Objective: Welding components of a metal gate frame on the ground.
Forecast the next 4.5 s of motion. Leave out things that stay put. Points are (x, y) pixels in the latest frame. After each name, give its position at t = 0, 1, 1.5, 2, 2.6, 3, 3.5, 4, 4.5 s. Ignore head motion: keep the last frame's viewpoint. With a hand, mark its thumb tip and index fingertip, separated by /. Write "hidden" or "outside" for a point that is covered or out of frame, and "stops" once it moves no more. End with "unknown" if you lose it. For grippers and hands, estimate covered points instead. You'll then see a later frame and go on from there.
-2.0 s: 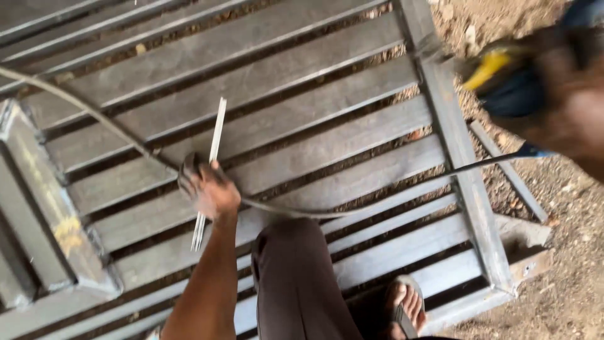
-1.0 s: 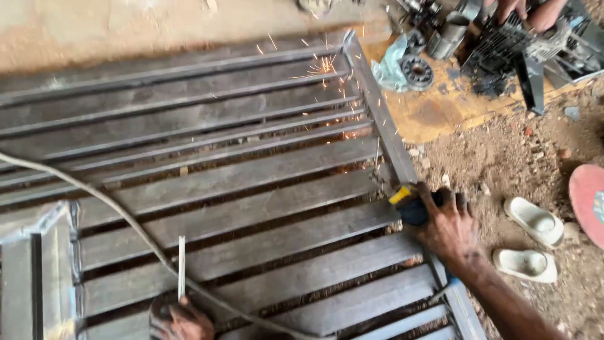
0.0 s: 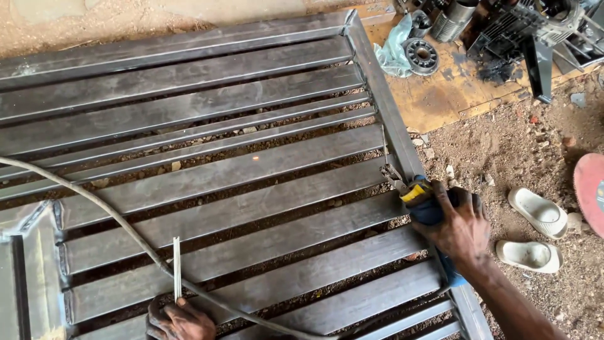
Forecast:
right hand: (416, 227)/(434, 180) (415, 226)/(430, 181) (415, 228)/(434, 181) (415, 225)/(435, 179) (416, 225)/(436, 178) (418, 211)/(441, 177) (414, 224)/(433, 176) stops

